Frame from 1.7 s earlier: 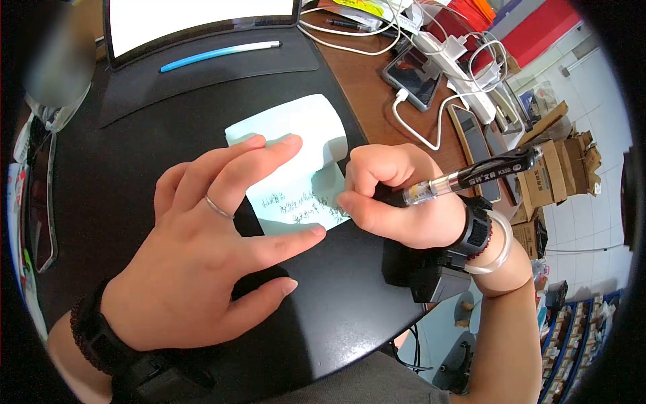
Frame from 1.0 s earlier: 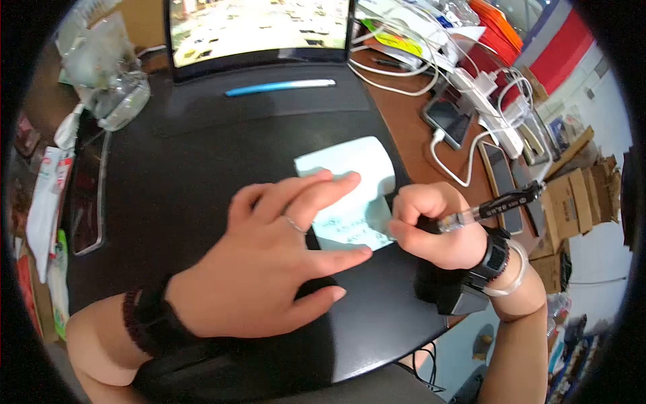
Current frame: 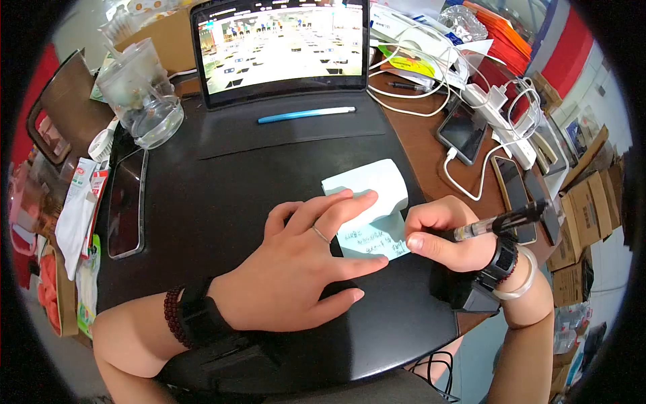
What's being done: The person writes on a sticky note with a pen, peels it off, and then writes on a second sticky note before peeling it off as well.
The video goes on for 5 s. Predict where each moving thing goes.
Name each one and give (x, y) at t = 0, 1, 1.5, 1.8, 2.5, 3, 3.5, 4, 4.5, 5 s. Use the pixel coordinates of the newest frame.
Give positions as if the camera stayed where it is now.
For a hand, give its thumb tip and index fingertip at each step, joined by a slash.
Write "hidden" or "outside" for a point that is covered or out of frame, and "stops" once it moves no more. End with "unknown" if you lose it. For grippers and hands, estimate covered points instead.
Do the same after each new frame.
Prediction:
black and clear gel pen: (478, 228) (476, 222) (477, 217) (475, 225) (473, 218) (472, 216) (472, 214) (490, 208) (513, 246) (502, 208)
right hand: (404, 248)/(418, 249) (402, 244)/(426, 234) (404, 242)/(429, 237) (402, 238)/(426, 234) (405, 239)/(432, 235) (407, 235)/(433, 231) (408, 235)/(434, 232) (416, 217)/(437, 222) (442, 236)/(426, 229) (457, 191)/(437, 188)

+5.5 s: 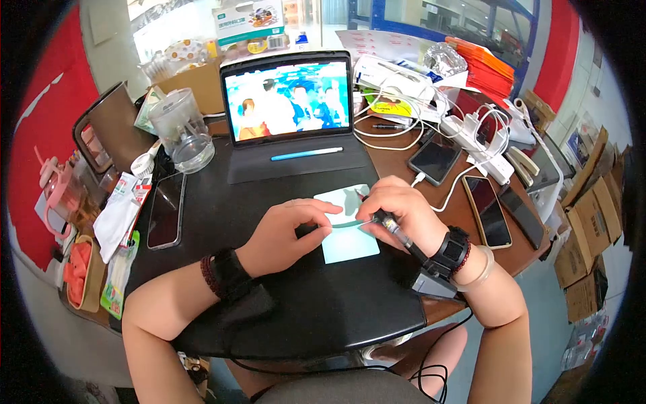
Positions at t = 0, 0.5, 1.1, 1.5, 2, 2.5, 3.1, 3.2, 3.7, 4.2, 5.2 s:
black and clear gel pen: (396, 230) (389, 218) (347, 228) (353, 236) (360, 237) stops
light blue sticky note pad: (345, 225) (340, 229) (333, 215) (340, 222) (343, 223) stops
left hand: (327, 233)/(325, 232) (328, 238)/(329, 186) (324, 223)/(321, 188) (332, 252)/(334, 185) (330, 252)/(332, 181) (328, 250)/(328, 180) (332, 255)/(336, 185) (328, 251)/(330, 183) (330, 254)/(332, 184) (330, 250)/(336, 187) (331, 251)/(330, 186)
right hand: (368, 230)/(363, 219) (358, 220)/(359, 213) (370, 230)/(366, 217) (372, 232)/(374, 216) unknown

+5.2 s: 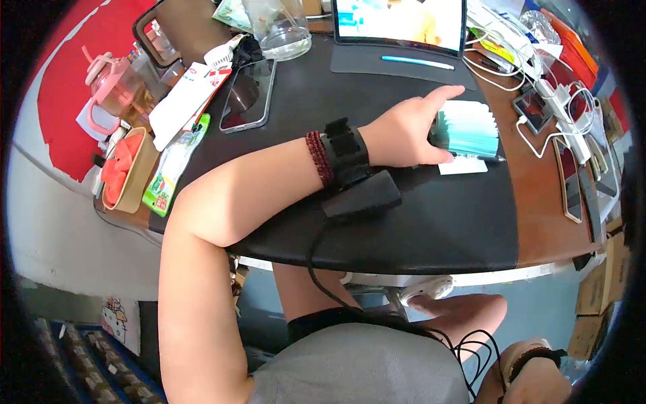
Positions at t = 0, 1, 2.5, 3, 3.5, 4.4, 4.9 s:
black and clear gel pen: (474, 158) (471, 160) (538, 128) (489, 133) (486, 130) (492, 143) (492, 141)
light blue sticky note pad: (466, 134) (465, 135) (459, 141) (463, 153) (462, 156) (464, 167) (464, 158)
left hand: (448, 158)/(459, 89) (446, 162)/(459, 91) (444, 129)/(454, 112) (448, 138)/(453, 121) (448, 134)/(459, 116) (450, 159)/(465, 149) (431, 223)/(465, 197)

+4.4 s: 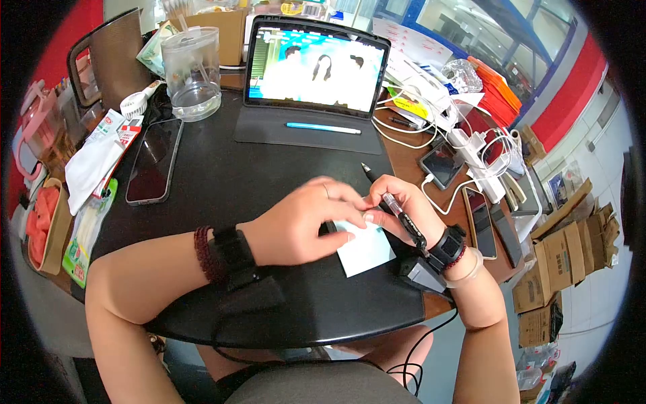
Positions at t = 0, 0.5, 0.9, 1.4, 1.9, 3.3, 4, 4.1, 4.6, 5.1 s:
black and clear gel pen: (395, 207) (394, 202) (395, 203) (418, 197) (415, 229) (399, 230) stops
light blue sticky note pad: (361, 243) (361, 235) (362, 232) (365, 234) (355, 229) stops
left hand: (346, 240)/(361, 230) (330, 300)/(363, 273) (338, 297)/(375, 268) (339, 290)/(370, 262) (340, 288)/(364, 263) (337, 287)/(353, 267) (336, 287)/(359, 264) stops
right hand: (365, 217)/(376, 206) (362, 210)/(376, 202) (363, 207)/(374, 200) (404, 195)/(383, 181) (355, 238)/(387, 235) (353, 232)/(375, 235) (358, 231)/(378, 233) stops

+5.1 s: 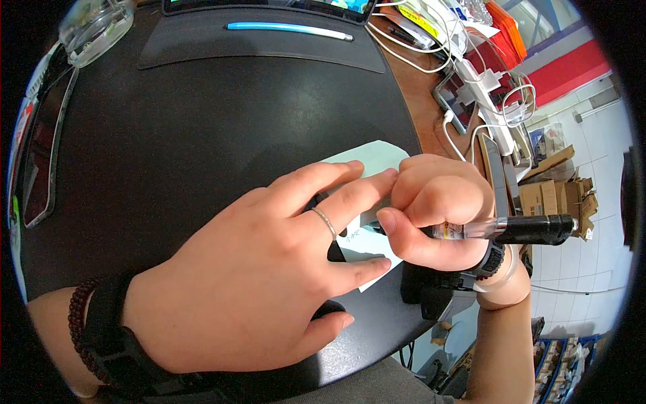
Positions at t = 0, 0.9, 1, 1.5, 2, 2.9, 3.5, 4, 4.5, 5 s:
right hand: (378, 228)/(413, 231) (381, 220)/(422, 227) (380, 225)/(422, 233) (386, 213)/(426, 224) (384, 220)/(422, 230) (383, 242)/(431, 238) (384, 235)/(427, 242) (386, 236)/(427, 242) (387, 226)/(433, 236) (388, 233)/(430, 239)

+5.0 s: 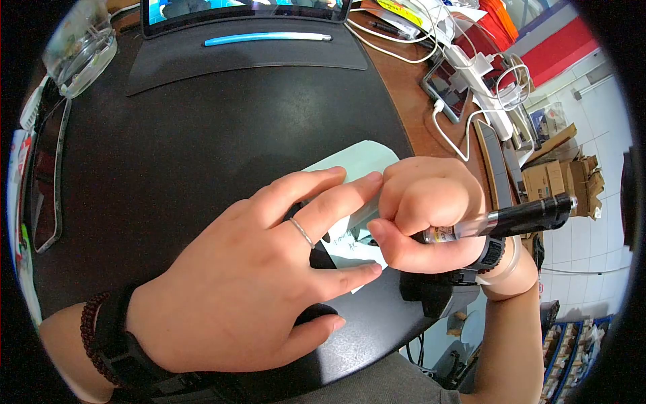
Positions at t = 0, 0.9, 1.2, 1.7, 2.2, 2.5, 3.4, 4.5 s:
black and clear gel pen: (459, 230) (465, 224) (464, 229) (467, 220) stops
right hand: (374, 233)/(416, 237) (378, 235)/(406, 237) (377, 243)/(407, 239) (380, 218)/(426, 226) (381, 219)/(426, 227) (382, 215)/(427, 226) (384, 212)/(433, 220) (387, 208)/(435, 220)

